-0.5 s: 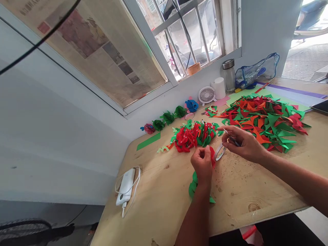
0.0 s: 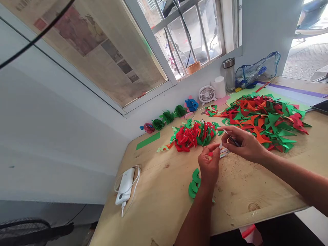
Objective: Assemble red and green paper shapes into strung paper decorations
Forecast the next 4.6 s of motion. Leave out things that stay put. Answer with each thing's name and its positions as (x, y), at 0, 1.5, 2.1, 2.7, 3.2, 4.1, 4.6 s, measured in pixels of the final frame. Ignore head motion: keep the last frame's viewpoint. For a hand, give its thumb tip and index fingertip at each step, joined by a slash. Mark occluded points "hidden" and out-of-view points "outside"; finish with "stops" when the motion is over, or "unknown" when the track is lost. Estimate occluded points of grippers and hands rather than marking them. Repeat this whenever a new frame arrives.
thin roll of tape: (223, 152) (223, 158) (223, 158) (224, 157) (226, 157) (231, 163) (230, 167)
small black thread snips: (232, 139) (224, 145) (224, 145) (226, 143) (231, 139) stops
right hand: (223, 143)/(217, 131) (219, 151)/(213, 141) (219, 150)/(212, 140) (219, 149)/(215, 138) (223, 143)/(218, 134) stops

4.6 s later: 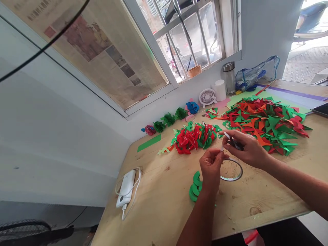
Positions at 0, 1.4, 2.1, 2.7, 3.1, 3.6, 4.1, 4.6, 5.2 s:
thin roll of tape: (231, 169) (226, 166) (226, 167) (227, 166) (223, 161) (221, 160) (223, 159) (225, 163) (227, 160)
small black thread snips: (234, 141) (226, 147) (225, 147) (229, 140) (228, 143) (226, 145) (231, 139) (232, 142) (234, 138)
left hand: (223, 151)/(223, 152) (222, 153)/(222, 153) (222, 153)/(222, 152) (221, 151)/(221, 149) (220, 150)/(219, 149) (217, 150)/(216, 149) (222, 152)/(222, 149) (221, 151)/(222, 148) (229, 156)/(215, 139)
right hand: (224, 145)/(220, 137) (220, 154)/(213, 141) (221, 154)/(212, 140) (222, 145)/(218, 133) (221, 150)/(216, 139) (221, 151)/(215, 139) (224, 144)/(219, 138) (224, 146)/(217, 137) (225, 141)/(221, 134)

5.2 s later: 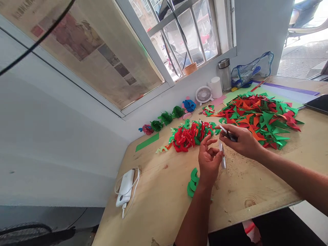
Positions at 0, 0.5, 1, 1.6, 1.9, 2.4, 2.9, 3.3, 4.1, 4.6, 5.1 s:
thin roll of tape: (223, 156) (220, 146) (224, 138) (231, 152) stops
small black thread snips: (229, 134) (226, 133) (237, 121) (222, 134) (219, 141) (215, 147) (215, 149) (215, 149) (221, 145) stops
left hand: (224, 152)/(210, 136) (223, 154)/(212, 137) (230, 149)/(235, 142) (211, 146)/(211, 144) (205, 146)/(205, 142) (207, 147)/(208, 143) (207, 147)/(208, 147) (206, 147)/(208, 147) (204, 145)/(205, 146) (207, 147)/(208, 146) (207, 147)/(208, 146)
right hand: (220, 138)/(216, 131) (222, 135)/(218, 127) (232, 123)/(229, 117) (225, 137)/(219, 129) (222, 142)/(216, 136) (222, 148)/(214, 144) (222, 149)/(214, 146) (222, 150)/(213, 146) (223, 146)/(220, 141) (223, 146)/(220, 140) (221, 145)/(219, 140)

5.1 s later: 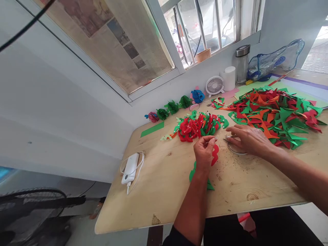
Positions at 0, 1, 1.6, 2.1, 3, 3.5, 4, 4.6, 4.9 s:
left hand: (214, 139)/(215, 139) (220, 141)/(221, 141) (219, 140)/(215, 136) (222, 141)/(215, 135) (219, 142)/(214, 137) (218, 143)/(215, 138) stops
right hand: (228, 138)/(226, 134) (226, 141)/(226, 144) (226, 139)/(226, 142) (223, 140)/(225, 144) (223, 141)/(224, 144) (222, 141)/(221, 144) (221, 141)/(219, 143) stops

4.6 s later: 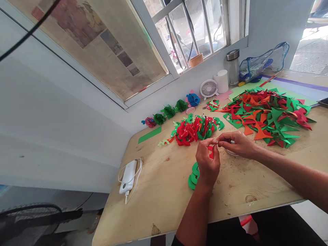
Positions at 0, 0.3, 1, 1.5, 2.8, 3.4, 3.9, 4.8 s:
red curved paper cutout: (211, 152) (211, 152) (211, 152) (211, 152) (211, 152) (214, 156) (216, 149) (218, 148)
left hand: (215, 147)/(214, 141) (214, 147)/(213, 140) (210, 143)/(207, 140) (217, 145)/(210, 139) (216, 149)/(214, 140) (209, 148)/(202, 136) (209, 148)/(210, 133) (213, 148)/(209, 138)
right hand: (217, 144)/(214, 146) (218, 143)/(214, 146) (218, 143)/(218, 148) (217, 143)/(218, 148) (218, 142)/(220, 147) (220, 139)/(222, 144) (221, 135)/(221, 137) (220, 139)/(216, 130)

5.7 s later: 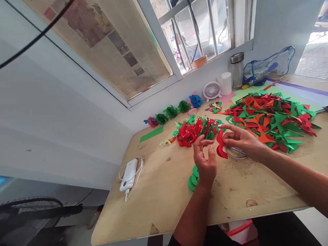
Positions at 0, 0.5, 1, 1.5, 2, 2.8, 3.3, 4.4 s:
left hand: (211, 148)/(204, 137) (217, 150)/(208, 135) (216, 149)/(213, 134) (212, 149)/(208, 132) (209, 149)/(196, 133) (222, 150)/(216, 134) (220, 148)/(217, 134) (221, 148)/(212, 135)
right hand: (223, 140)/(219, 128) (222, 140)/(220, 127) (217, 143)/(221, 124) (217, 144)/(219, 125) (223, 139)/(222, 123) (220, 144)/(218, 128) (219, 143)/(218, 130) (221, 140)/(218, 130)

